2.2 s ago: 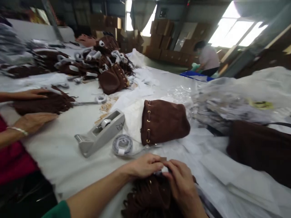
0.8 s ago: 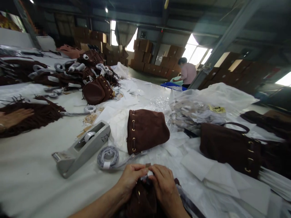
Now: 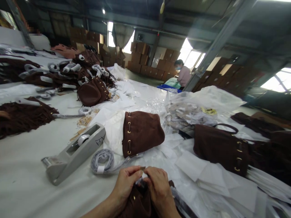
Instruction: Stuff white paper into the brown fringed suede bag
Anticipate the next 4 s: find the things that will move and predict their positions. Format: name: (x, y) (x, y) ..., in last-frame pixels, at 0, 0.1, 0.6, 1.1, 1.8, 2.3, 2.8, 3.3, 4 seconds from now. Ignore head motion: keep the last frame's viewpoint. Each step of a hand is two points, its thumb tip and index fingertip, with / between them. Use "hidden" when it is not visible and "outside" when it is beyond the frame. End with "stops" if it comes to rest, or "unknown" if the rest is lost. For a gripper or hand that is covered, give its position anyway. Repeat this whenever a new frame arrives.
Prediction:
brown fringed suede bag: (139, 203) (139, 196) (145, 188) outside (140, 217) (143, 201) (147, 208) outside outside
small coiled strap with white paper band: (143, 177) (143, 177) (147, 177) (144, 179) (146, 178) (144, 184) (148, 187) outside (142, 215)
left hand: (145, 170)/(145, 169) (145, 170)/(146, 169) (146, 172)/(147, 170) (145, 172)/(146, 169) (146, 174)/(147, 172) (148, 179)/(146, 179) (150, 188)/(146, 184) outside outside/(139, 205)
right hand: (147, 176)/(144, 174) (149, 177)/(145, 173) (152, 182)/(147, 174) (150, 177)/(147, 172) (151, 178)/(147, 173) (152, 184)/(146, 181) (152, 194)/(147, 189) outside unknown

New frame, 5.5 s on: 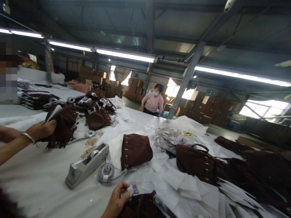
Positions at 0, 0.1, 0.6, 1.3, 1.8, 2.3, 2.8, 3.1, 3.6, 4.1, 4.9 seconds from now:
brown fringed suede bag: (142, 207) (142, 206) (139, 210) outside outside outside outside outside outside (137, 216) (131, 210)
small coiled strap with white paper band: (132, 191) (132, 190) (129, 188) (123, 186) (118, 184) (119, 183) (122, 182) (123, 182) (132, 178) (138, 183) (137, 183)
left hand: (132, 189)/(130, 191) (132, 189)/(129, 191) (131, 188)/(128, 190) (128, 189)/(127, 188) (126, 189)/(126, 189) (125, 191)/(126, 182) (126, 186)/(127, 182) (127, 184)/(127, 181) (131, 175)/(130, 178) (137, 178)/(134, 177) (129, 187)/(133, 191)

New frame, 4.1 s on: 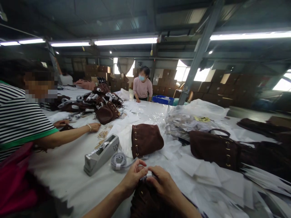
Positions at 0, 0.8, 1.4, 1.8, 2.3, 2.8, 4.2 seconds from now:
brown fringed suede bag: (150, 203) (143, 197) outside outside outside outside (153, 211)
small coiled strap with white paper band: (147, 173) (147, 172) (148, 175) (144, 173) (135, 164) (142, 179) (142, 179)
left hand: (147, 167)/(145, 165) (140, 175)/(144, 179) (146, 177)/(151, 175) (148, 179)/(149, 166) (138, 162)/(136, 165) (151, 212)/(145, 212) (165, 215)/outside
right hand: (149, 176)/(145, 169) (149, 172)/(147, 170) (151, 175)/(148, 171) (150, 173)/(148, 166) outside/(199, 217) outside/(204, 217) (152, 186)/(151, 197)

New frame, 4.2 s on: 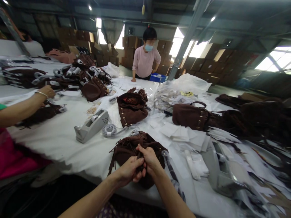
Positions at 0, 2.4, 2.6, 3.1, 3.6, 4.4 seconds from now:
brown fringed suede bag: (138, 157) (140, 179) (139, 173) (142, 178) (142, 173) (142, 171)
white wrapping sheet: hidden (146, 157) (157, 161) (146, 160) (144, 158) (143, 155)
left hand: (145, 157)/(145, 165) (134, 150)/(138, 145) (143, 156)/(144, 155) (142, 162)/(144, 159) (146, 152)/(147, 155) (148, 153)/(146, 157)

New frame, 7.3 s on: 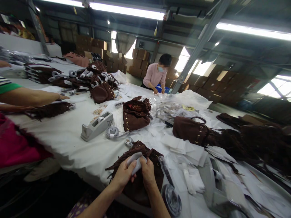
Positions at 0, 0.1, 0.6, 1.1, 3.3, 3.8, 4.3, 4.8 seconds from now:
white wrapping sheet: (135, 162) (135, 162) (138, 165) (137, 169) (137, 172) (137, 169) stops
left hand: (137, 160)/(139, 157) (137, 161)/(138, 156) (139, 173)/(144, 165) (138, 160)/(137, 166) (139, 173)/(137, 174) (138, 171)/(136, 172) (137, 172)/(137, 173) (136, 173)/(137, 164)
right hand: (140, 157)/(138, 156) (140, 156)/(138, 156) (143, 159)/(141, 165) (141, 158)/(140, 164) unknown

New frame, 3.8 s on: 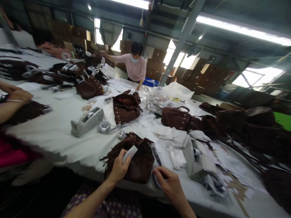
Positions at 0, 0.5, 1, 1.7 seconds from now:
left hand: (131, 155)/(130, 156) (130, 155)/(130, 157) (130, 156)/(130, 150) (127, 150)/(128, 150)
right hand: (156, 169)/(154, 172) (130, 150)/(134, 160) (131, 150)/(136, 160) (129, 149)/(131, 156)

